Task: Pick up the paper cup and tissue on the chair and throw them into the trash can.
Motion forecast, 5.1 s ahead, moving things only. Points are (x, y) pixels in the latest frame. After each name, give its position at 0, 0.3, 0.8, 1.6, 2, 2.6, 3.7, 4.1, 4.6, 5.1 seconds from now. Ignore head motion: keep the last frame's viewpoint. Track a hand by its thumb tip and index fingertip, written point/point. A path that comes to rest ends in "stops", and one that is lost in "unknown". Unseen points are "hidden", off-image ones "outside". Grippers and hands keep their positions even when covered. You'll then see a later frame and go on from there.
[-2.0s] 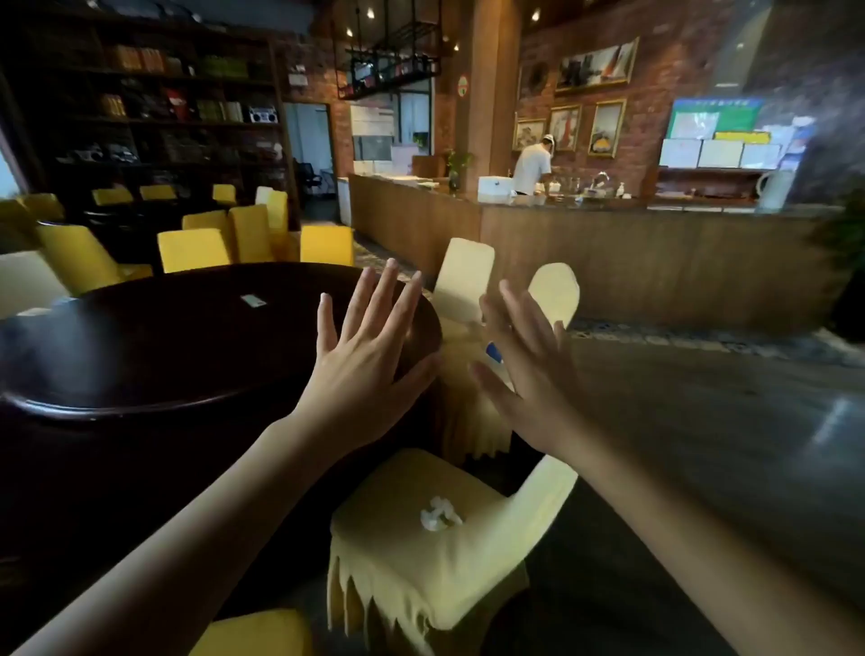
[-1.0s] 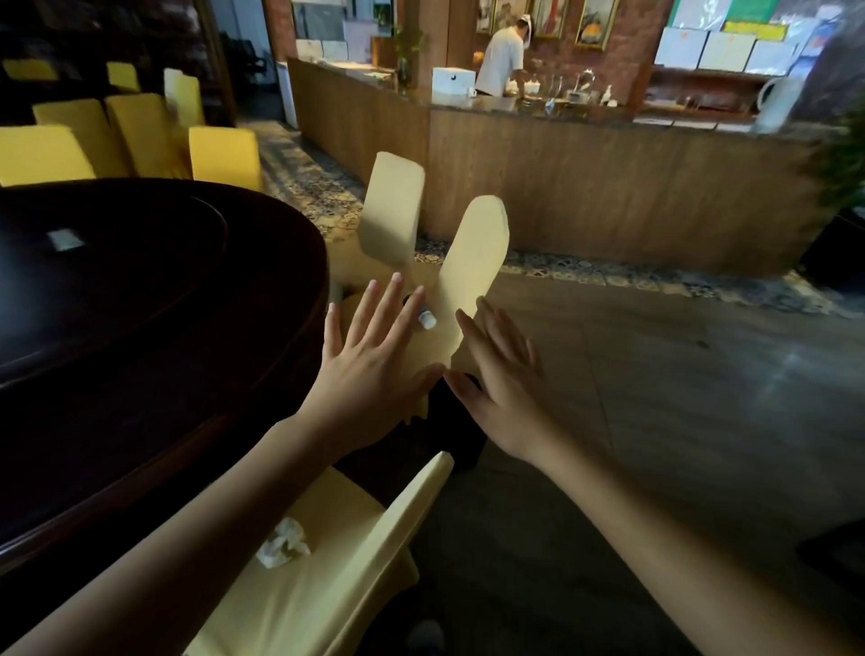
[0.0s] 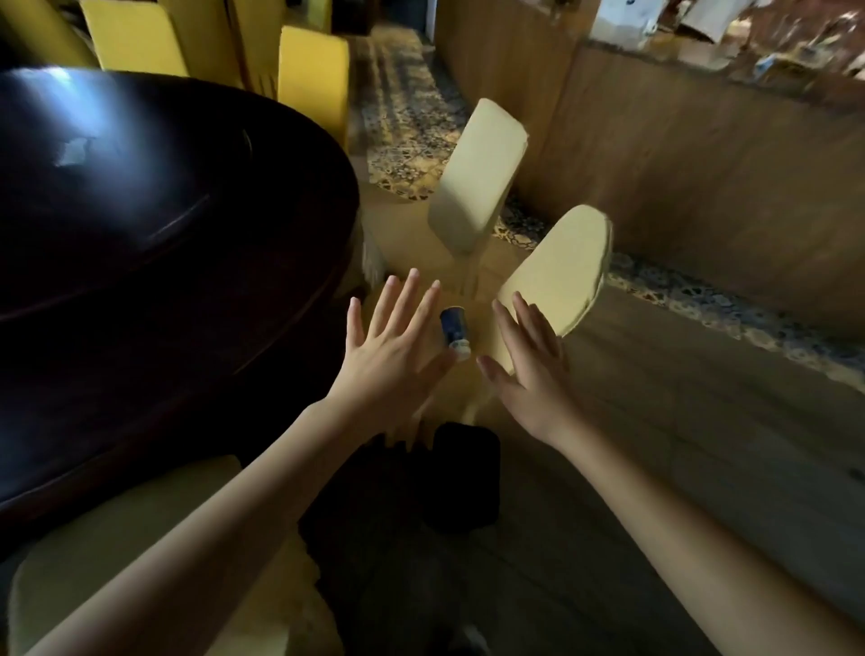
blue paper cup: (456, 331) (456, 331) (456, 331) (456, 331) (459, 338) (451, 386) (464, 466) stops
left hand: (459, 347)/(435, 274) (499, 317)/(472, 261) (482, 253)/(468, 217) (452, 312)/(448, 296) (458, 321)/(454, 308) (436, 358)/(431, 364) (457, 425)/(433, 408) (405, 437)/(374, 418) (257, 524)/(202, 529) (154, 626)/outside
right hand: (483, 349)/(495, 297) (515, 317)/(519, 277) (491, 261)/(501, 246) (462, 325)/(478, 324) (459, 348)/(461, 348) (480, 376)/(479, 378) (470, 423)/(475, 405) (435, 426)/(428, 398) (300, 487)/(275, 453) (205, 575)/(181, 556)

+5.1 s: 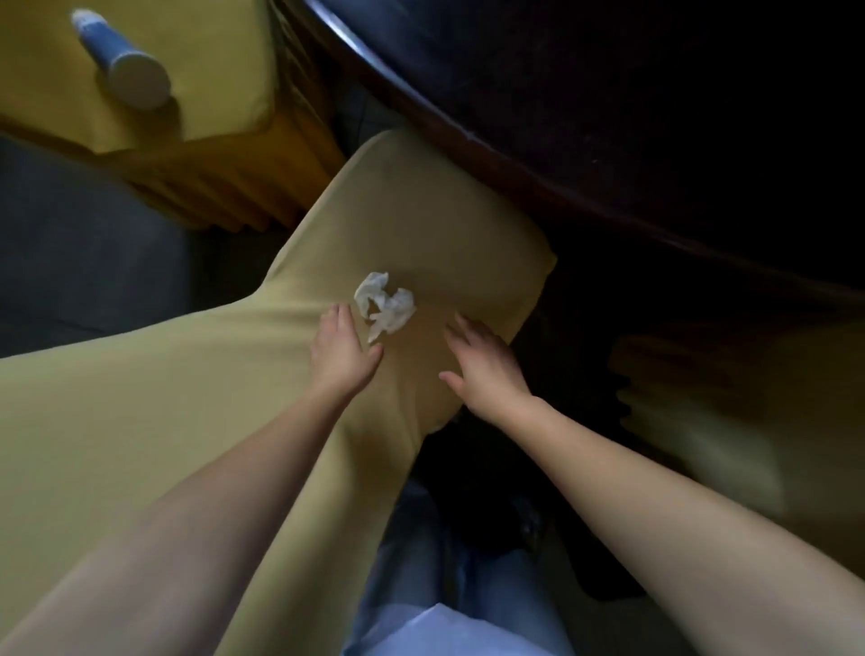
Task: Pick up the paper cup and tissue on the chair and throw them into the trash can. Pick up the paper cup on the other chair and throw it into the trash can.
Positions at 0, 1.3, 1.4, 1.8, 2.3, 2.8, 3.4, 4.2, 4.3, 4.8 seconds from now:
crumpled white tissue: (384, 304) (465, 339) (500, 363) (658, 513) (675, 598) hidden hidden hidden hidden hidden
left hand: (381, 338)/(339, 301) (436, 326)/(433, 319) (470, 348)/(468, 343) (648, 482)/(637, 474) (677, 584)/(646, 574) (691, 603)/(672, 551) outside unknown
right hand: (439, 370)/(446, 322) (491, 351)/(494, 345) (531, 373)/(531, 370) (660, 537)/(669, 529) (680, 610)/(697, 594) (675, 634)/(695, 618) outside outside outside outside

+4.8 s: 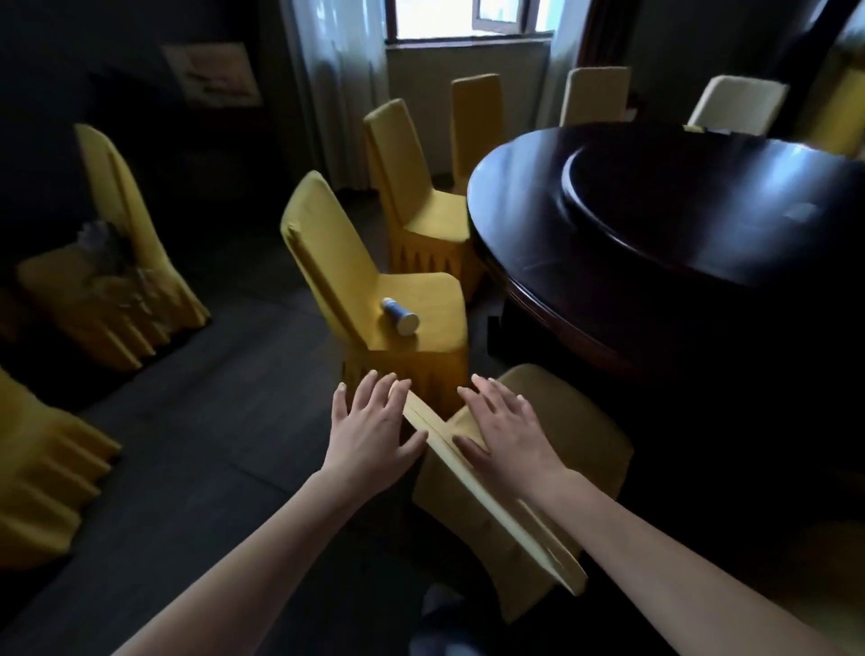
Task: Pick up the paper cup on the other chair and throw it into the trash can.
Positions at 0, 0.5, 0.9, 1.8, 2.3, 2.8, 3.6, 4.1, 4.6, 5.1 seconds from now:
blue paper cup: (399, 317) (399, 317) (399, 317) (399, 317) (399, 318) (400, 301) (459, 293) (565, 366) (741, 591) outside
left hand: (431, 423)/(411, 369) (369, 313)/(353, 284) (371, 276)/(369, 255) (376, 286)/(378, 279) (388, 301)/(382, 302) (393, 285)/(391, 284) (457, 265)/(455, 263) (548, 343)/(540, 337) (674, 505)/(697, 508) outside
right hand: (453, 429)/(459, 382) (379, 316)/(385, 289) (381, 280)/(397, 263) (392, 303)/(407, 301) (403, 322)/(399, 324) (411, 305)/(407, 308) (458, 312)/(455, 314) (461, 467)/(462, 459) outside outside

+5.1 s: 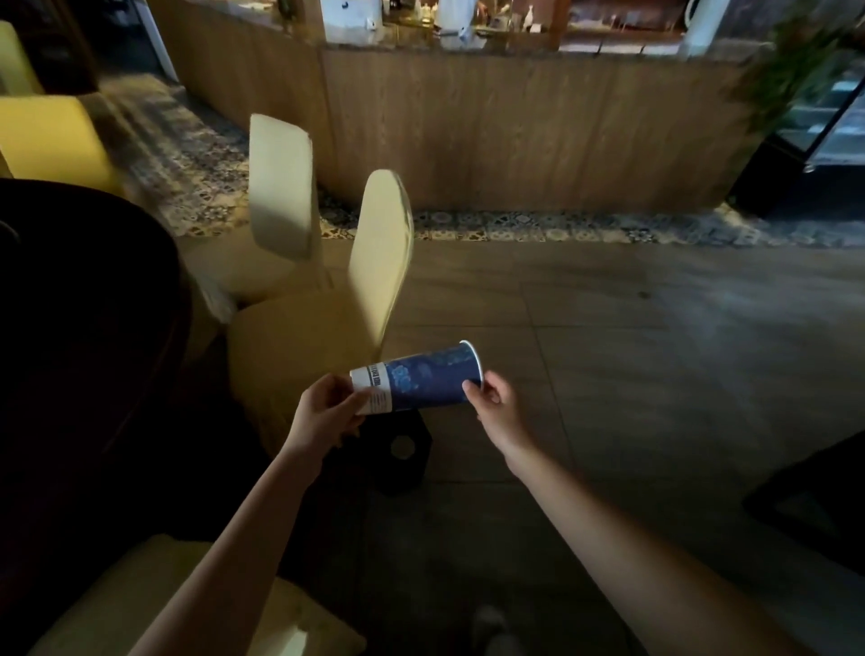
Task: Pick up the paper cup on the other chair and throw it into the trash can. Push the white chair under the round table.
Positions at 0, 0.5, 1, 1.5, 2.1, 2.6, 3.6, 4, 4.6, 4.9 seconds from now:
blue paper cup: (419, 380) (415, 359) (407, 395) (396, 423) (386, 450) stops
cream-white covered chair: (338, 325) (338, 325) (338, 325) (338, 325) (338, 325) (338, 325) (338, 325) (338, 325) (338, 325) (345, 307)
left hand: (368, 391)/(361, 392) (402, 376)/(404, 374) (403, 387)/(411, 396) (394, 401)/(391, 422) (400, 376)/(378, 388) (399, 338)/(372, 338) (394, 203)/(361, 203) (414, 176)/(385, 168) (406, 183)/(364, 171) (403, 190)/(370, 178)
right hand: (463, 383)/(468, 377) (446, 317)/(444, 311) (413, 343)/(405, 336) (396, 380)/(395, 375) (401, 368)/(398, 366) (405, 339)/(396, 333) (392, 221)/(378, 198) (422, 188)/(404, 158) (396, 185)/(370, 159) (393, 184)/(370, 176)

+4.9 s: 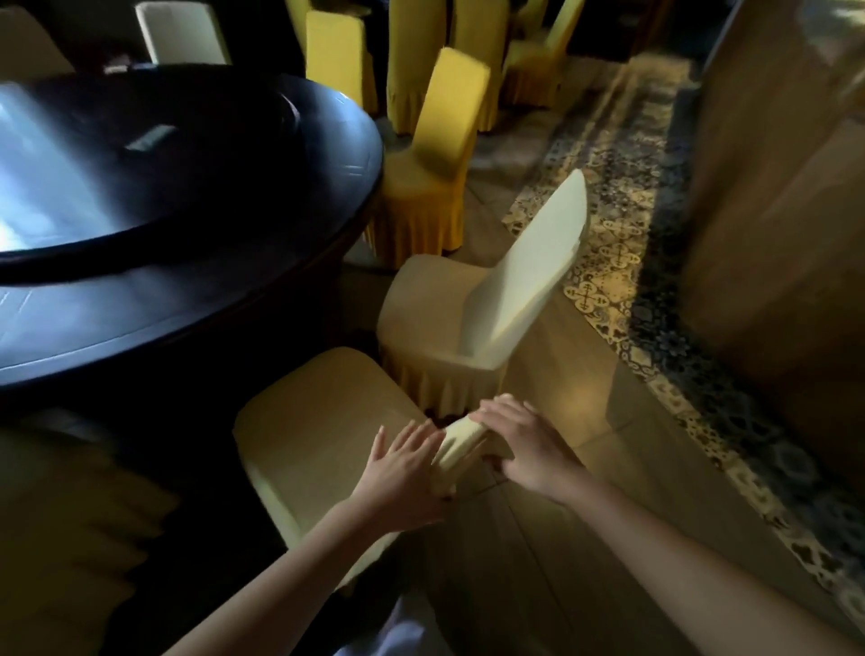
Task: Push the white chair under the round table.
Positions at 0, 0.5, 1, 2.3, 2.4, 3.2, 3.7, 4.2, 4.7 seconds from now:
cream-white covered chair: (372, 467) (361, 471) (347, 459) (303, 398) (305, 393) (303, 400) (308, 418) stops
left hand: (456, 502)/(446, 419) (413, 529)/(402, 488) (346, 524)/(354, 479) (265, 402)/(276, 379) (268, 402)/(277, 376) (252, 421)/(261, 393) (349, 393)/(298, 330) (483, 321)/(443, 265) (616, 262)/(575, 209)
right hand: (495, 458)/(468, 410) (487, 446)/(454, 431) (448, 429)/(421, 433) (358, 337)/(345, 344) (359, 336)/(346, 342) (360, 353)/(335, 350) (387, 362)/(368, 320) (493, 317)/(481, 275) (591, 265)/(577, 224)

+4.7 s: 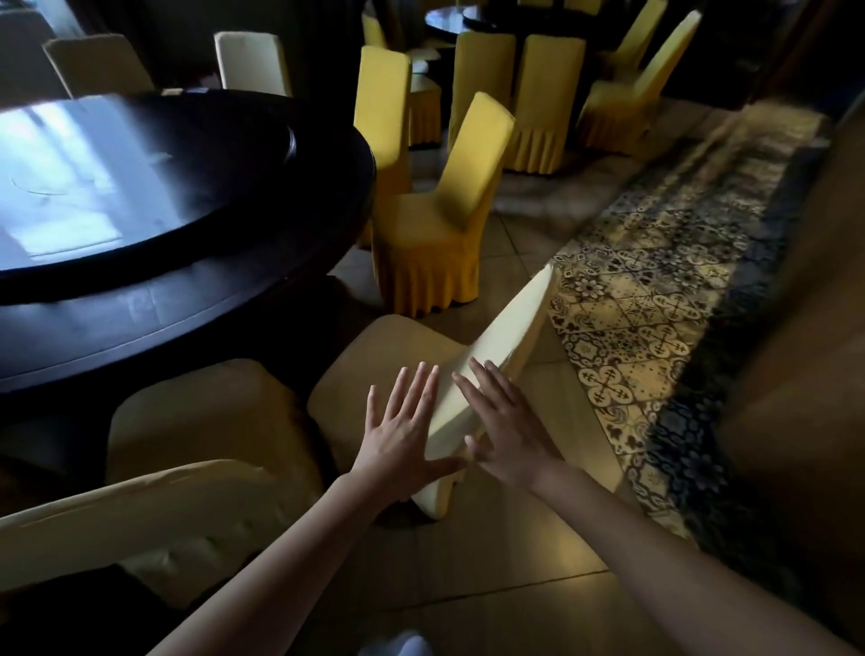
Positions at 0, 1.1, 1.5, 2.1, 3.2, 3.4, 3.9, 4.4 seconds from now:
white covered chair: (446, 392) (443, 384) (437, 388) (390, 368) (373, 391) (369, 399) stops
left hand: (474, 453)/(433, 360) (506, 380)/(497, 372) (497, 372)/(493, 362) (396, 346)/(396, 336) (343, 387)/(340, 382) (337, 400)/(337, 394) (334, 410)/(336, 402) (369, 372)/(357, 376)
right hand: (463, 433)/(457, 370) (545, 309)/(520, 307) (533, 305)/(511, 307) (454, 300)/(440, 296) (421, 347)/(411, 342) (423, 361)/(411, 355) (428, 375)/(423, 368) (425, 379)/(421, 367)

